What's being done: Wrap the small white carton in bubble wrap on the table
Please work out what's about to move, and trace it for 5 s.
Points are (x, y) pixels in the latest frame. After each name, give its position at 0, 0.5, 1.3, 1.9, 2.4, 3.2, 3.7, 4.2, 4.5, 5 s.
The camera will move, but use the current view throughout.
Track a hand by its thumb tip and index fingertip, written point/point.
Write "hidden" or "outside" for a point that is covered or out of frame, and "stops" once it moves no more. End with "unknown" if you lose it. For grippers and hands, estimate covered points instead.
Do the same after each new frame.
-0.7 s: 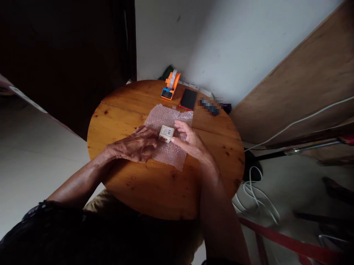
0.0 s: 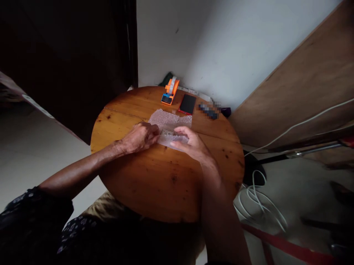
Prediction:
pinkish bubble wrap sheet: (169, 130) (169, 130) (166, 136) (165, 134) (162, 133) (163, 132) (167, 132) (169, 131) (171, 129) (174, 137)
left hand: (157, 136)/(156, 138) (167, 136)/(166, 135) (165, 139)/(161, 139) (165, 138)/(163, 138) (142, 132)/(136, 136) (147, 139)/(141, 144) (156, 137)/(151, 139) (154, 146)/(160, 145) (164, 147)/(166, 145) (164, 148)/(166, 145)
right hand: (171, 143)/(173, 132) (173, 136)/(174, 137) (172, 141)/(175, 144) (162, 146)/(161, 144) (161, 146)/(157, 140) (160, 144)/(157, 140) (158, 145)/(158, 142) (163, 147)/(160, 135) (171, 146)/(163, 133) (190, 137)/(193, 144)

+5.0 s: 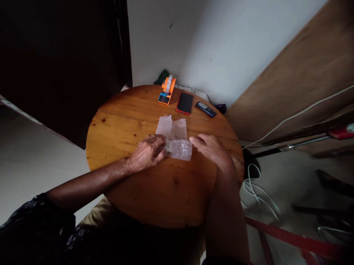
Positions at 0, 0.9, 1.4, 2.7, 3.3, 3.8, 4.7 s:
pinkish bubble wrap sheet: (174, 138) (174, 139) (174, 138) (172, 138) (171, 137) (171, 137) (166, 135)
left hand: (164, 151)/(166, 147) (166, 158)/(168, 145) (164, 154)/(169, 145) (164, 147)/(166, 145) (167, 155)/(170, 150) (168, 155)/(172, 152) (166, 152)/(168, 152)
right hand: (190, 138)/(193, 145) (182, 145)/(185, 147) (180, 144)/(182, 135) (175, 142)/(179, 128) (176, 140)/(179, 126) (174, 140)/(176, 126) (173, 146)/(171, 129)

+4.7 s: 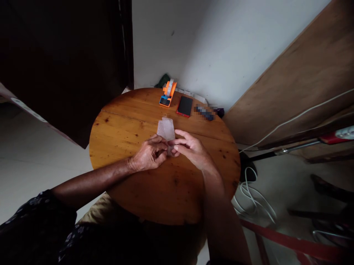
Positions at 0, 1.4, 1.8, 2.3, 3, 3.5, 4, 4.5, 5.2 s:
left hand: (167, 151)/(168, 152) (170, 158)/(171, 153) (168, 157)/(171, 152) (163, 148)/(169, 145) (161, 143)/(165, 140) (159, 143)/(157, 139) (161, 143)/(158, 140) (162, 142)/(160, 140) (163, 148)/(166, 141)
right hand: (174, 146)/(171, 130) (166, 136)/(168, 134) (168, 134)/(171, 136) (168, 133)/(168, 130) (169, 137)/(163, 136) (172, 142)/(165, 140) (167, 136)/(165, 137) (169, 149)/(174, 148) (168, 143)/(163, 145)

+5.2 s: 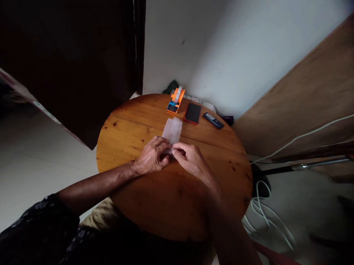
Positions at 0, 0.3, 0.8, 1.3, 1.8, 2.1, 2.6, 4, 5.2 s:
pinkish bubble wrap sheet: (172, 136) (172, 135) (172, 136) (174, 134) (172, 133) (173, 133) (176, 134) (169, 148) (167, 148)
left hand: (169, 156)/(172, 149) (171, 150)/(173, 145) (172, 152)/(171, 149) (171, 154)/(172, 152) (171, 153)/(173, 151) (171, 152)/(172, 150) (172, 154)/(173, 153) (170, 155)/(164, 146) (168, 146)/(167, 144)
right hand: (174, 150)/(169, 152) (175, 151)/(166, 152) (182, 139)/(183, 134) (172, 137)/(174, 138) (173, 139)/(173, 135) (181, 132)/(179, 134) (182, 130)/(181, 137) (175, 152)/(171, 152) (169, 159)/(168, 142)

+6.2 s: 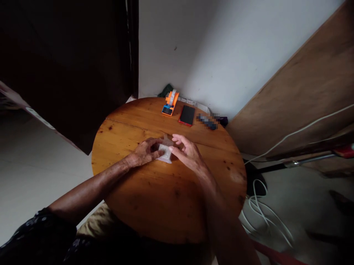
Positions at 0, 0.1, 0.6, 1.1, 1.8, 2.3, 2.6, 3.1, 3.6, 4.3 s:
small piece of clear tape: (166, 137) (166, 137) (166, 137) (166, 137) (166, 137) (166, 137) (166, 136) (167, 136) (168, 140) (164, 144)
right hand: (170, 148)/(170, 136) (167, 151)/(166, 138) (165, 154)/(163, 141) (174, 144)/(173, 141) (171, 143)/(169, 141) (170, 142)/(167, 140) (169, 136)/(168, 137) (167, 135)/(167, 130) (167, 139)/(165, 132) (167, 141)/(160, 141)

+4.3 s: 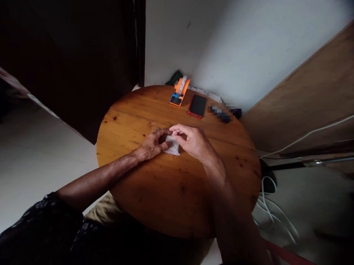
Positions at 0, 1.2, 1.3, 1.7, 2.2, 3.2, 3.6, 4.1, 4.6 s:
left hand: (170, 143)/(172, 134) (167, 149)/(172, 137) (168, 150)/(172, 137) (167, 149)/(172, 136) (168, 149)/(173, 136) (167, 150)/(172, 132) (156, 137)/(160, 125) (160, 138)/(163, 129) (158, 141)/(165, 130)
right hand: (175, 134)/(167, 133) (175, 147)/(166, 149) (182, 138)/(172, 138) (177, 140)/(170, 146) (180, 145)/(175, 129) (178, 147)/(170, 145) (181, 140)/(179, 144) (176, 144)/(174, 142) (179, 135)/(176, 139)

